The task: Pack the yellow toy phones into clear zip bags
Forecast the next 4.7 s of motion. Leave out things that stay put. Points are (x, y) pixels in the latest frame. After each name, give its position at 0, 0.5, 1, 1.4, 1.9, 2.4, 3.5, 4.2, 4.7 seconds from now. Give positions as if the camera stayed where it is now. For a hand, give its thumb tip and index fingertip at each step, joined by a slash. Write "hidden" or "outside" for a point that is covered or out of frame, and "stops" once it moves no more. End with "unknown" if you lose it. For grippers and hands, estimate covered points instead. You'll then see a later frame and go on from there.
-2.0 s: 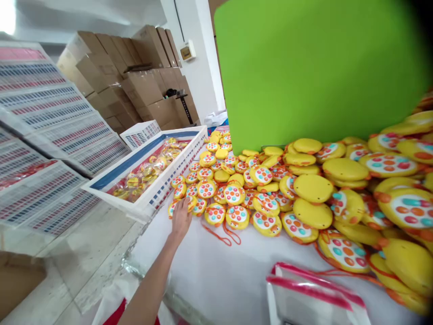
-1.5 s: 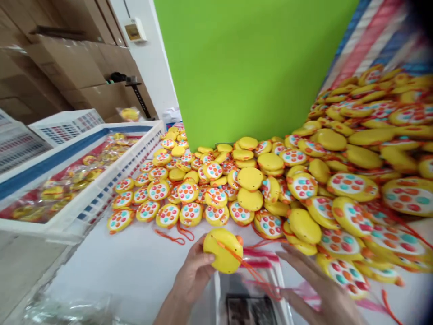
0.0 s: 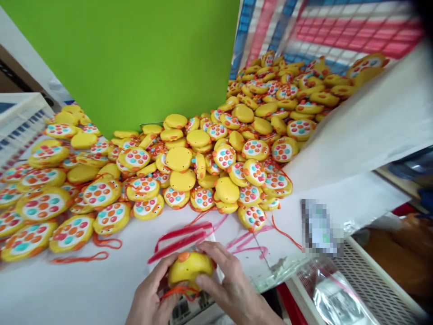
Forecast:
yellow toy phone with orange cord: (191, 270) (200, 273) (194, 186) (191, 236) (188, 246) (187, 259) (190, 313) (187, 308) (192, 302)
clear zip bag: (186, 271) (186, 271) (186, 271) (183, 285) (185, 285) (182, 291) (176, 305) (175, 304) (182, 297)
left hand: (178, 284)/(178, 257) (191, 282)/(186, 255) (188, 276)/(191, 261) (195, 280)/(200, 275) (190, 274)/(193, 274) (191, 276)/(198, 266) (169, 264)/(173, 276) (172, 273)/(183, 273) (165, 271)/(168, 276)
right hand: (199, 276)/(197, 250) (212, 279)/(212, 252) (199, 189)/(205, 176) (202, 232)/(208, 221) (202, 239)/(206, 226) (210, 250)/(204, 234) (195, 267)/(200, 279) (189, 248)/(189, 252) (240, 259)/(240, 253)

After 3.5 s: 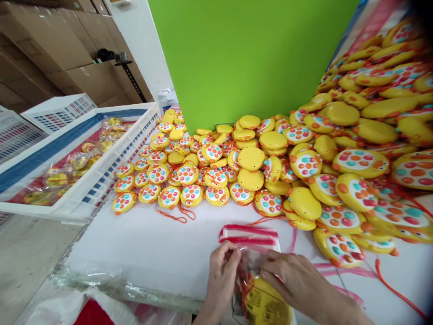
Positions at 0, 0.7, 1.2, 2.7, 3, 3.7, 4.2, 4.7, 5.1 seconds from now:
yellow toy phone with orange cord: (267, 302) (266, 298) (263, 296) hidden (82, 148) stops
yellow toy phone with orange cord: (216, 178) (216, 178) (216, 178) (213, 177) (225, 202) (258, 248) (256, 274) (251, 287) (271, 254)
clear zip bag: (260, 287) (261, 286) (259, 285) hidden (82, 149) stops
left hand: (241, 248)/(243, 261) (243, 257)/(252, 264) (236, 253)/(236, 258) (224, 188)/(228, 175) (226, 208)/(225, 191) (236, 278)/(237, 285) (262, 248)/(254, 254) (262, 257)/(251, 264) (248, 258)/(251, 258)
right hand: (265, 264)/(267, 279) (261, 244)/(259, 248) (317, 286)/(317, 279) unknown

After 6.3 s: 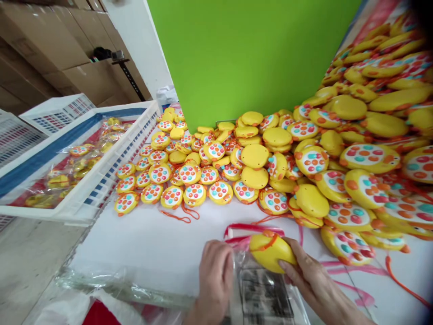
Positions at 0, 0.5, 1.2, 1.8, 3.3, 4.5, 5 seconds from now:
yellow toy phone with orange cord: (273, 253) (273, 256) (271, 302) (273, 298) (276, 299) (241, 263) hidden
clear zip bag: (262, 287) (270, 304) (321, 318) (308, 300) (296, 293) (267, 268) hidden
left hand: (231, 255)/(237, 252) (237, 240)/(236, 240) (253, 245)/(251, 252) (249, 238)/(250, 248) (244, 250)/(243, 256) (210, 241)/(201, 241) (215, 211)/(221, 193)

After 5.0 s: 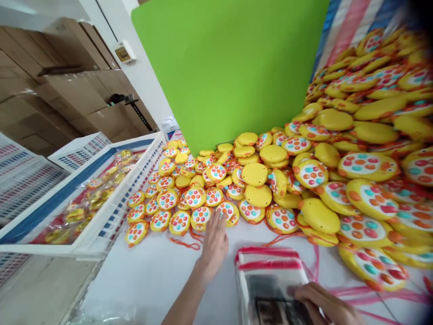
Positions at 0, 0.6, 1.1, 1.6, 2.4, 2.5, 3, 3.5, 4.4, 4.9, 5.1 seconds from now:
yellow toy phone with orange cord: (227, 213) (251, 249) (286, 279) (293, 284) (305, 265) (302, 262) (283, 275) (291, 278) outside outside outside
clear zip bag: (274, 291) (274, 291) (274, 291) (274, 291) (287, 309) (285, 309) (286, 316) outside (283, 322) (276, 318) (280, 320)
left hand: (223, 235)/(227, 216) (244, 246)/(242, 232) (273, 289)/(260, 254) (266, 288)/(268, 278) (270, 292)/(274, 277) (271, 294)/(278, 284) (271, 306)/(284, 294) (261, 279)/(265, 293) (258, 268)/(263, 282) (251, 269)/(257, 282) (250, 277)/(257, 290)

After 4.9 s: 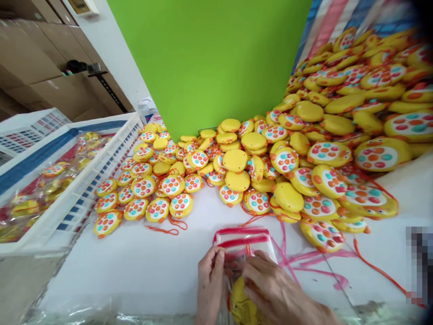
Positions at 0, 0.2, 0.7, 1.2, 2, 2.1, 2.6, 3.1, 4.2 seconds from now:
yellow toy phone with orange cord: (248, 302) (251, 300) (255, 303) (256, 305) (249, 307) (249, 307) (256, 308) (258, 310) (261, 300)
clear zip bag: (246, 287) (250, 288) (253, 292) (256, 294) (249, 296) (249, 296) (255, 298) (256, 299) (259, 294)
left hand: (226, 248)/(232, 259) (225, 255)/(231, 266) (231, 252)/(237, 266) (239, 258)/(239, 264) (234, 260)/(244, 271) (234, 261)/(243, 275) (237, 260)/(248, 270) (231, 260)/(241, 262) (233, 263)/(236, 269)
right hand: (249, 284)/(248, 291) (250, 274)/(251, 283) (253, 280)/(254, 287) (236, 295)/(243, 285) (235, 261)/(232, 268) (235, 261)/(232, 268) (237, 259)/(234, 263) (246, 268)/(249, 280) (337, 287)/(333, 280)

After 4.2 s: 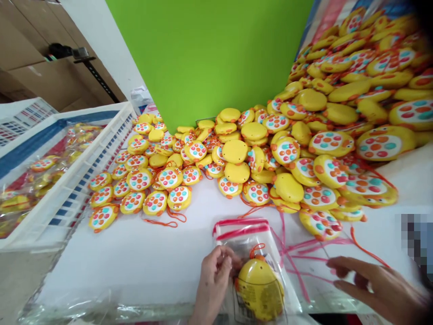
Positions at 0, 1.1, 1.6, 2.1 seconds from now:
yellow toy phone with orange cord: (260, 288) (259, 283) (257, 282) (256, 280)
left hand: (233, 254)/(236, 260) (235, 260)/(222, 269) (237, 260)/(218, 260) (236, 260)/(218, 257)
right hand: (332, 272)/(329, 266) (331, 250)/(314, 243) outside outside

